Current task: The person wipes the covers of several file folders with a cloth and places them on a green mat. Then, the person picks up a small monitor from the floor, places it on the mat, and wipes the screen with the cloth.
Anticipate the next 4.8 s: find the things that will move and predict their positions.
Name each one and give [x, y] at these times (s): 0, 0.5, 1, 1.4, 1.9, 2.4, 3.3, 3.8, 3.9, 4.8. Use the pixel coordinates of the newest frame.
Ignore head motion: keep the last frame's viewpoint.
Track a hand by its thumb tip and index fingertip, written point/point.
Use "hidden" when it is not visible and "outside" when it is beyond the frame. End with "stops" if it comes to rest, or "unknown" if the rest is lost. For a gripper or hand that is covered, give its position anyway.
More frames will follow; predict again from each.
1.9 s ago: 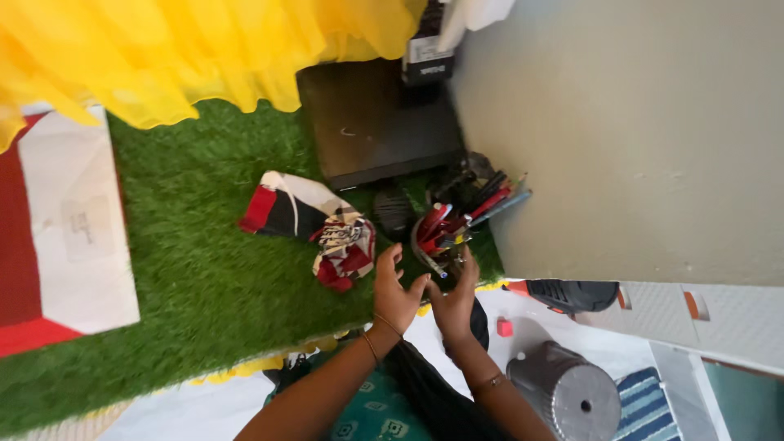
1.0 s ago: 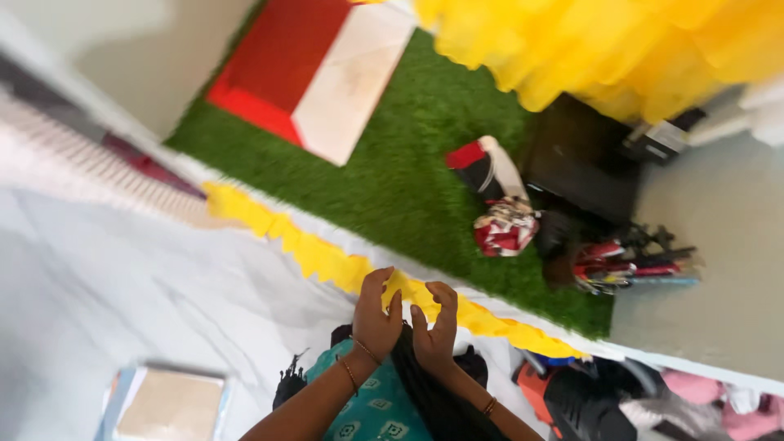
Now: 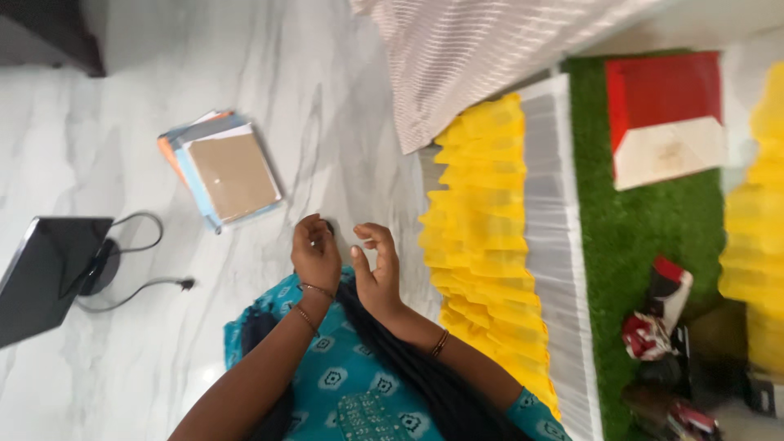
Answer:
left hand: [324, 231]/[318, 217] [281, 202]/[271, 192] [242, 210]/[234, 201] [230, 218]/[224, 214] [244, 215]/[234, 212] [235, 203]/[219, 203] [231, 206]/[217, 207] [222, 205]/[207, 207] [221, 207]/[205, 209] [202, 212]/[188, 207]
right hand: [354, 248]/[360, 227] [314, 193]/[315, 177] [280, 198]/[288, 197] [259, 208]/[268, 223] [261, 217]/[255, 224] [272, 210]/[289, 208] [283, 186]/[291, 182] [279, 179]/[287, 173] [281, 182]/[289, 176] [304, 189]/[318, 183]

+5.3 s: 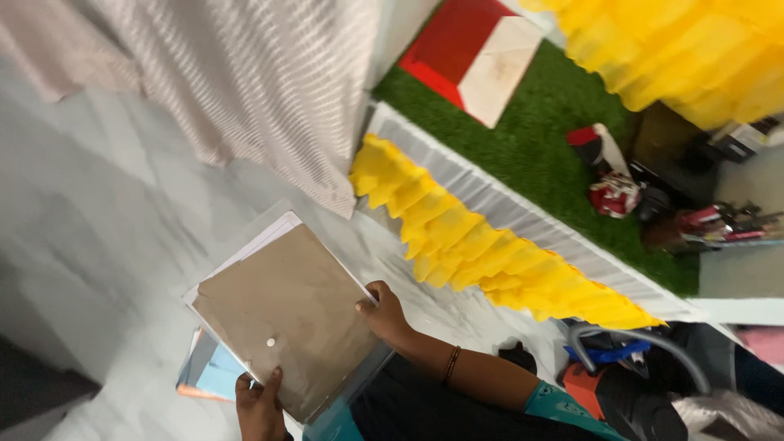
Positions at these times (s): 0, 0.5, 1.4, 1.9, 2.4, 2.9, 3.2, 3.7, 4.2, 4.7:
brown file in clear plastic folder: [292, 312] [392, 249] [489, 172] [500, 168] [490, 177] [497, 161] [486, 172] [494, 168] [498, 153] [507, 151]
red, black and white cloth: [606, 174] [606, 174] [606, 174] [606, 174] [598, 162] [478, 172] [505, 140] [491, 115] [499, 171] [483, 205]
left hand: [277, 372]/[262, 369] [353, 291]/[340, 278] [432, 193]/[427, 178] [443, 185]/[441, 172] [443, 189]/[438, 178] [432, 172]/[440, 174] [436, 164]/[446, 168] [443, 158]/[454, 165] [442, 154]/[454, 160] [445, 143]/[463, 156]
right hand: [359, 304]/[368, 289] [446, 267]/[453, 260] [512, 229]/[519, 233] [529, 217]/[536, 220] [583, 175]/[596, 158] [473, 185]/[470, 169] [480, 158]/[503, 133] [464, 125]/[476, 103] [466, 182]/[486, 158] [462, 226]/[464, 194]

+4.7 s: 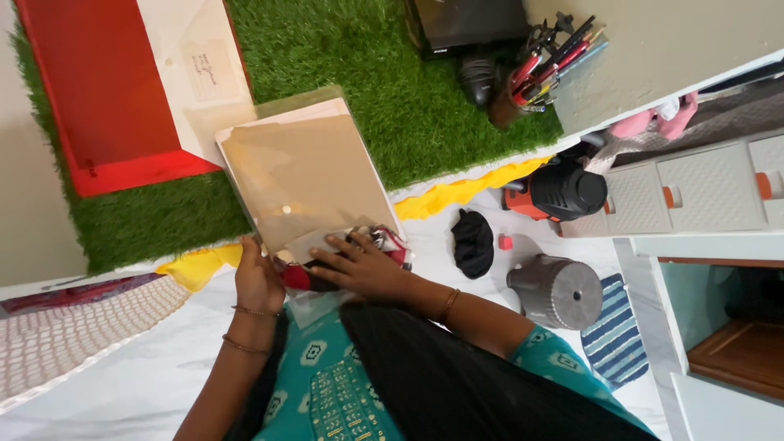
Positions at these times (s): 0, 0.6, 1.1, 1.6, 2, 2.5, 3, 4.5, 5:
brown file in clear plastic folder: [311, 196] [305, 149] [337, 190] [320, 188] [331, 180] [317, 203] [317, 185] [320, 209] [315, 225]
red, black and white cloth: [341, 260] [385, 199] [401, 265] [414, 188] [282, 199] [315, 116] [330, 213] [411, 128] [411, 128]
left hand: [243, 236]/[275, 221] [282, 231]/[306, 222] [320, 244]/[319, 232] [309, 239]/[315, 230] [281, 247]/[306, 236] [306, 255]/[311, 249] [303, 252]/[305, 254] [280, 250]/[291, 255] [263, 256]/[278, 253]
right hand: [341, 290]/[313, 266] [395, 239]/[393, 211] [405, 214]/[403, 203] [401, 226]/[407, 197] [286, 244]/[267, 204] [297, 156]/[295, 113] [318, 264]/[312, 216] [388, 189]/[391, 186] [388, 203]/[386, 198]

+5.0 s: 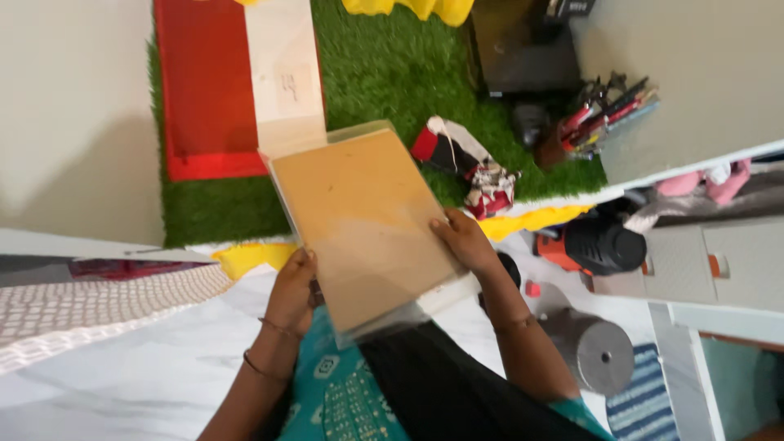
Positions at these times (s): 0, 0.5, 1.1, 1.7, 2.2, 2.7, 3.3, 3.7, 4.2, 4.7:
brown file in clear plastic folder: [365, 230] [326, 164] [255, 102] [238, 81] [235, 75] [241, 75] [242, 81] stops
left hand: [313, 252]/[327, 252] [277, 217]/[273, 191] [187, 143]/[183, 127] [176, 123]/[160, 115] [188, 119]/[174, 112] [218, 128]/[188, 113] [242, 187]/[227, 175] [259, 275]/[244, 271] [281, 377]/[269, 378] outside
right hand: [433, 221]/[430, 218] [401, 171]/[397, 160] [317, 116]/[315, 109] [291, 102]/[299, 94] [278, 112]/[311, 81] [279, 122]/[305, 83] [282, 136]/[292, 91] [274, 163]/[275, 119] [273, 339]/[250, 308] outside/[273, 433]

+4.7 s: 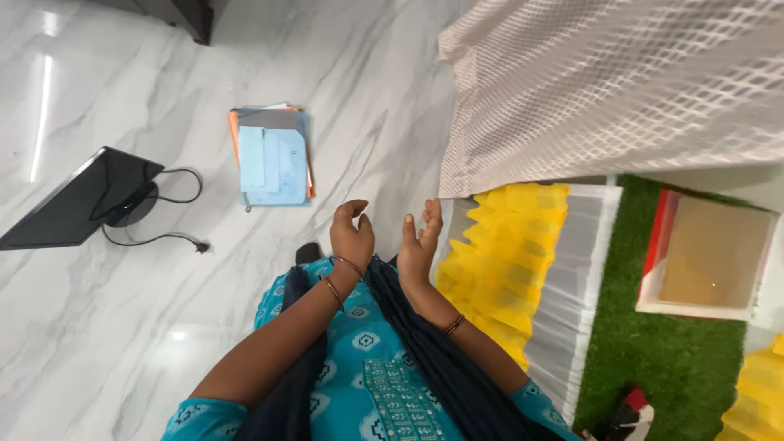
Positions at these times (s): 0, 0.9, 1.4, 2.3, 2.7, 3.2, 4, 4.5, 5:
left hand: [363, 216]/[363, 205] [279, 203]/[276, 197] [280, 198]/[272, 198] [260, 177]/[236, 181] [258, 179]/[244, 186] [261, 180]/[251, 186] [262, 193]/[251, 198] [256, 198]/[241, 209] [246, 199]/[224, 211]
right hand: [408, 220]/[434, 202] [318, 190]/[327, 196] [300, 198]/[314, 207] [301, 182]/[326, 180] [301, 178]/[319, 178] [308, 176]/[320, 178] [320, 187]/[329, 189] [326, 192]/[340, 196] [332, 211]/[355, 217]

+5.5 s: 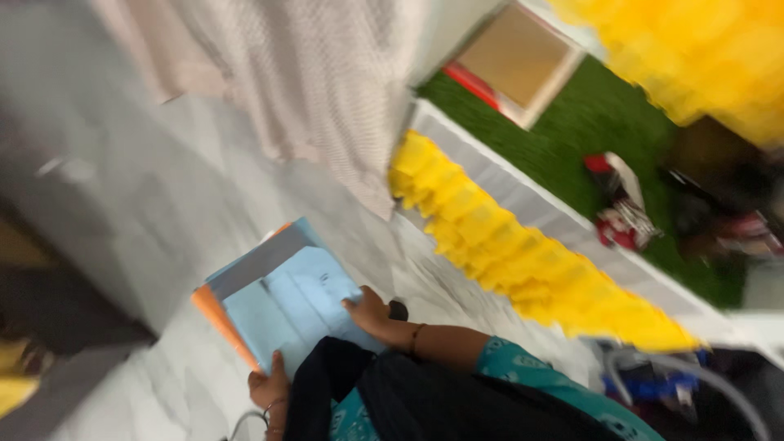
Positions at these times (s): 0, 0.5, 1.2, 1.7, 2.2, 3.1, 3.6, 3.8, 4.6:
red, black and white cloth: [619, 202] [619, 202] [619, 202] [619, 202] [619, 202] [619, 202] [609, 217] [604, 222] [534, 163]
stack of blue and orange folders: [282, 304] [322, 267] [394, 223] [470, 200] [518, 185] [535, 184] [539, 178] [542, 174] [540, 163]
left hand: [278, 343]/[266, 370] [313, 312]/[299, 339] [365, 266]/[346, 285] [433, 223]/[422, 229] [477, 186]/[466, 190] [489, 185]/[476, 158] [497, 188]/[484, 165] [500, 187]/[486, 166] [490, 170]/[494, 154]
right hand: [342, 301]/[359, 292] [381, 281]/[394, 271] [448, 257]/[466, 251] [510, 251]/[528, 248] [547, 232]/[560, 238] [563, 237]/[577, 236] [608, 217]/[614, 194] [617, 225]/[620, 207] [512, 184]/[525, 158]

